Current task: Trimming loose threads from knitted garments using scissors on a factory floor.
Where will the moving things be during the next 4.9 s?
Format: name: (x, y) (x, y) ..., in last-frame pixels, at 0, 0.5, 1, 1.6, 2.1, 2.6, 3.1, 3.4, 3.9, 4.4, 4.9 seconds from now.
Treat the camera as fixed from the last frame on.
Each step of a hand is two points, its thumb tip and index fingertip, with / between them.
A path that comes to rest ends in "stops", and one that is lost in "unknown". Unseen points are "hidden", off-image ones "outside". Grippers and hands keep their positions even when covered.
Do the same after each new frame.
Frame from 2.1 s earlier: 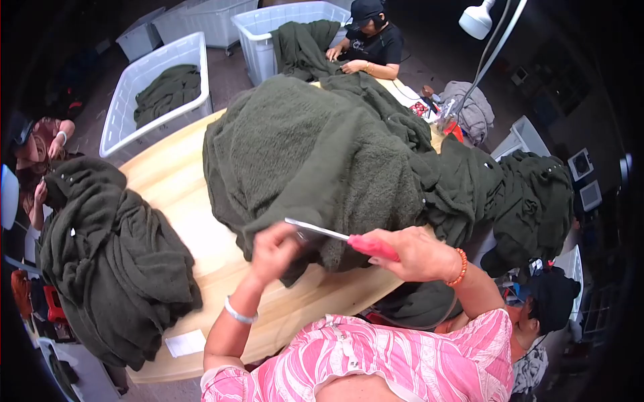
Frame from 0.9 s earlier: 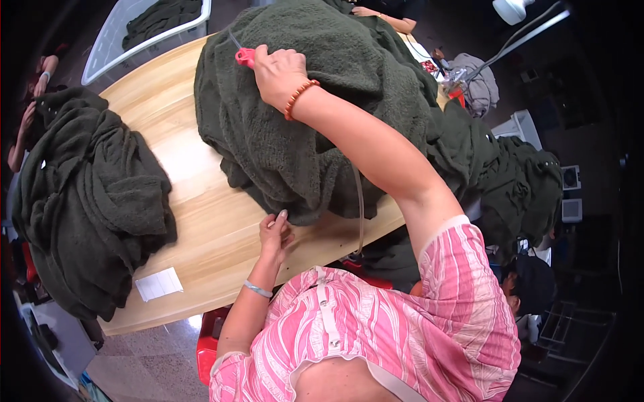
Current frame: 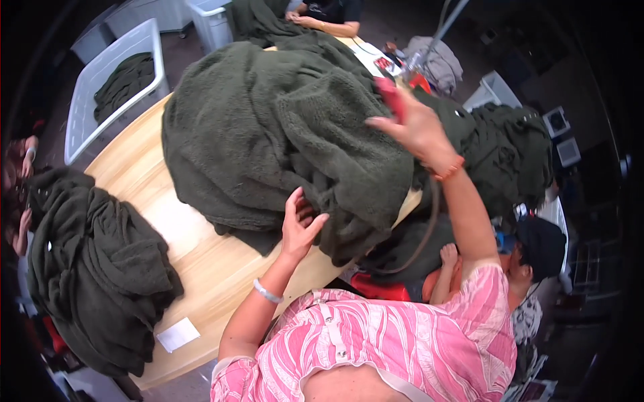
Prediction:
red-handled air blow gun with metal nozzle: (388, 92) (352, 113) (499, 82) (423, 61) (397, 170) (351, 237) (364, 241) (373, 241) (367, 241) (384, 244) (388, 230)
dark green knitted cardigan: (337, 161) (372, 191) (426, 148) (338, 167) (330, 172) (336, 174) (348, 177) (345, 171) (350, 174) (353, 170) (356, 167)
left hand: (325, 218)/(301, 189) (360, 256)/(352, 225) (360, 233)/(353, 217) (287, 214)/(280, 192) (284, 188)/(283, 175) (274, 216)/(272, 197) (313, 215)/(300, 197) (303, 207)/(304, 199) (302, 232)/(315, 217) (319, 243)/(328, 227) (308, 208)/(323, 192)
right hand: (372, 122)/(386, 88) (350, 142)/(356, 115) (467, 35)/(471, 17) (417, 77)/(423, 73) (403, 197)/(392, 167) (365, 251)/(365, 234) (376, 259)/(370, 237) (383, 258)/(381, 237) (381, 258)/(379, 242) (397, 256)/(395, 242) (400, 246)/(398, 228)

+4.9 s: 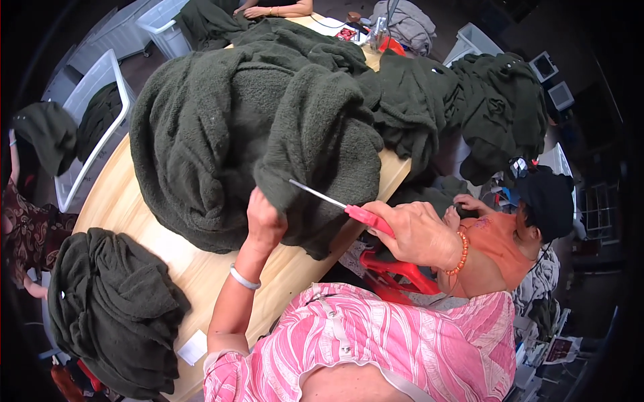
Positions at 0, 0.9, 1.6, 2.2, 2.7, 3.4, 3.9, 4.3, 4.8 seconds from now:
red-handled air blow gun with metal nozzle: (361, 215) hidden (466, 57) (308, 146) (278, 182) (281, 191) (276, 191) (287, 207) (293, 216)
dark green knitted cardigan: (320, 151) (347, 190) (432, 64) (405, 85) stops
dark green knitted cardigan: (201, 141) (201, 141) (201, 141) (245, 135) (243, 132) (241, 129) (244, 132) stops
left hand: (280, 205)/(290, 185) (379, 289)/(382, 283) (305, 146)/(295, 125) (218, 128)/(216, 129) (203, 142)/(210, 136) (211, 174)/(218, 165) (220, 178)/(227, 172) (215, 179)/(221, 171) (212, 184)/(220, 172)
right hand: (377, 229)/(372, 211) (377, 244)/(379, 236) (460, 65)/(462, 72) (325, 161)/(311, 137) (299, 188)/(297, 177) (303, 204)/(292, 186) (298, 201)/(299, 190) (313, 214)/(311, 206) (318, 225)/(313, 212)

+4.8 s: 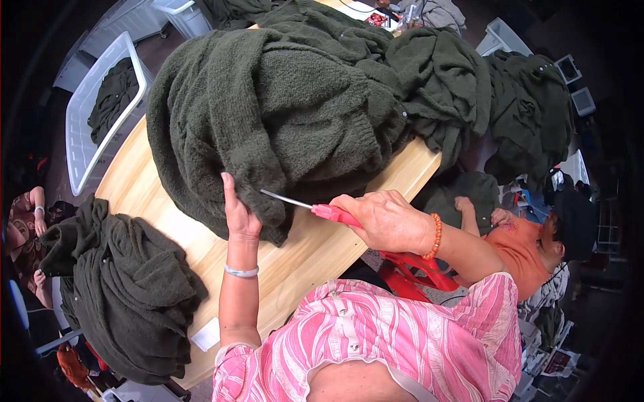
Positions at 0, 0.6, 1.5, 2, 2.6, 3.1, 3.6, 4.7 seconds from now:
red-handled air blow gun with metal nozzle: (326, 212) (335, 224) (332, 176) (311, 171) (208, 218) (214, 209) (263, 107) (344, 246)
dark green knitted cardigan: (267, 119) (260, 119) (267, 184) (224, 219) (248, 250) (256, 250) (235, 235) (263, 234)
left hand: (237, 173)/(246, 160) (249, 183)/(249, 175) (201, 219)/(193, 224) (134, 225)/(128, 219) (238, 283)/(219, 275) (211, 260)/(181, 251) (99, 307)/(99, 297) (304, 288)/(282, 278)
right hand: (352, 223)/(347, 209) (357, 233)/(351, 220) (340, 196)/(331, 168) (315, 195)/(305, 163) (227, 236)/(216, 214) (234, 226)/(222, 209) (280, 148)/(252, 131) (355, 252)/(340, 242)

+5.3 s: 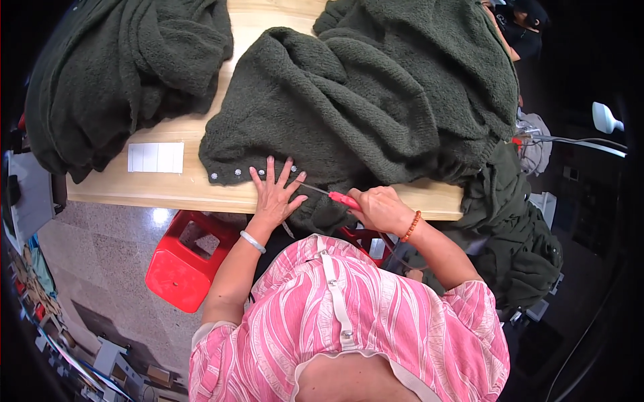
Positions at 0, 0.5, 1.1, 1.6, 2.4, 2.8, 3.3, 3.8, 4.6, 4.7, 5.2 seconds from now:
red-handled air blow gun with metal nozzle: (340, 198) (328, 186) (328, 197) (304, 197) (255, 185) (243, 189) (313, 201) (327, 199) (347, 205) (337, 209) hidden
dark green knitted cardigan: (317, 116) (317, 116) (317, 116) (317, 116) (317, 116) (317, 116) (317, 116) (317, 116) (319, 124) (319, 127) (363, 163)
left hand: (304, 198)/(304, 175) (305, 198)/(305, 176) (301, 201)/(299, 177) (266, 199)/(257, 177) (269, 200)/(260, 180) (267, 200)/(259, 179) (265, 201)/(258, 177) (288, 191)/(287, 168) (249, 164)/(228, 141) (258, 167)/(247, 153) (335, 288)/(360, 282)
right hand: (350, 211)/(356, 198) (337, 200)/(344, 188) (340, 205)/(338, 190) (318, 206)/(320, 194) (276, 195)/(280, 183) (266, 196)/(267, 187) (328, 213)/(329, 200) (340, 213)/(345, 204) (358, 218)/(359, 207) (354, 222)/(354, 211) (360, 188)/(358, 173)

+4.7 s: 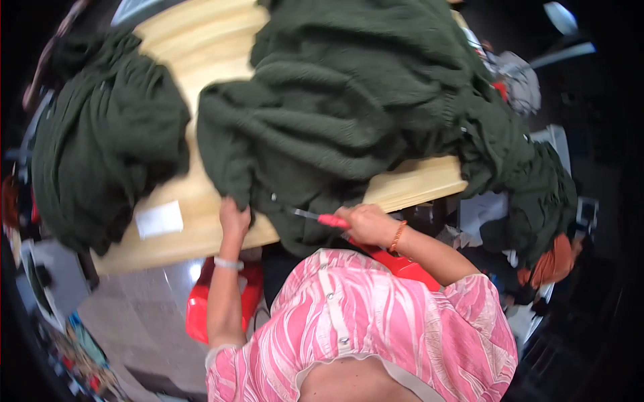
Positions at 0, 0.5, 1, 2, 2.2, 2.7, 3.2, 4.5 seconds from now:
red-handled air blow gun with metal nozzle: (329, 220) hidden hidden (488, 155) (480, 148) (408, 134) (361, 154) (306, 114)
dark green knitted cardigan: (297, 151) (326, 168) (478, 124) (504, 136) stops
dark green knitted cardigan: (367, 50) (367, 50) (367, 50) (373, 64) (321, 60) (256, 90) (251, 106) (253, 108)
left hand: (252, 203)/(239, 194) (321, 291)/(342, 281) (419, 218)/(443, 191) (343, 49)/(358, 38) (220, 157)/(225, 144) (251, 145)/(235, 127) (260, 187)/(250, 164) (273, 143)/(271, 122)
right hand: (348, 227)/(346, 217) (345, 193)/(338, 181) (547, 175)/(560, 163) (482, 164)/(486, 160) (474, 158)/(477, 152) (410, 148)/(408, 128) (376, 165)/(367, 150) (323, 129)/(326, 120)

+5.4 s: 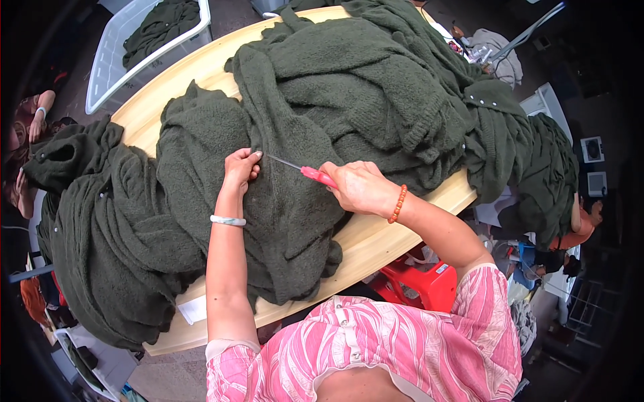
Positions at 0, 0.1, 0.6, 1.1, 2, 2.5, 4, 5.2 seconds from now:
red-handled air blow gun with metal nozzle: (313, 174) (310, 172) (295, 178) (316, 209) (304, 236) (317, 197) (417, 230) (314, 196)
dark green knitted cardigan: (257, 186) (256, 187) (254, 188) (256, 190) (259, 187) (239, 204) (275, 192) (260, 198)
left hand: (260, 154)/(256, 154) (256, 156)/(253, 156) (249, 163)/(248, 161) (255, 204)/(249, 204) (248, 205)/(251, 211) (320, 225)/(330, 216) (307, 222)/(310, 207) (263, 263)/(262, 253)
right hand: (334, 184)/(334, 176) (330, 184)/(331, 176) (314, 190)/(314, 175) (337, 217)/(335, 208) (325, 237)/(324, 226) (318, 225)/(310, 193) (417, 242)/(418, 233) (322, 211)/(327, 200)

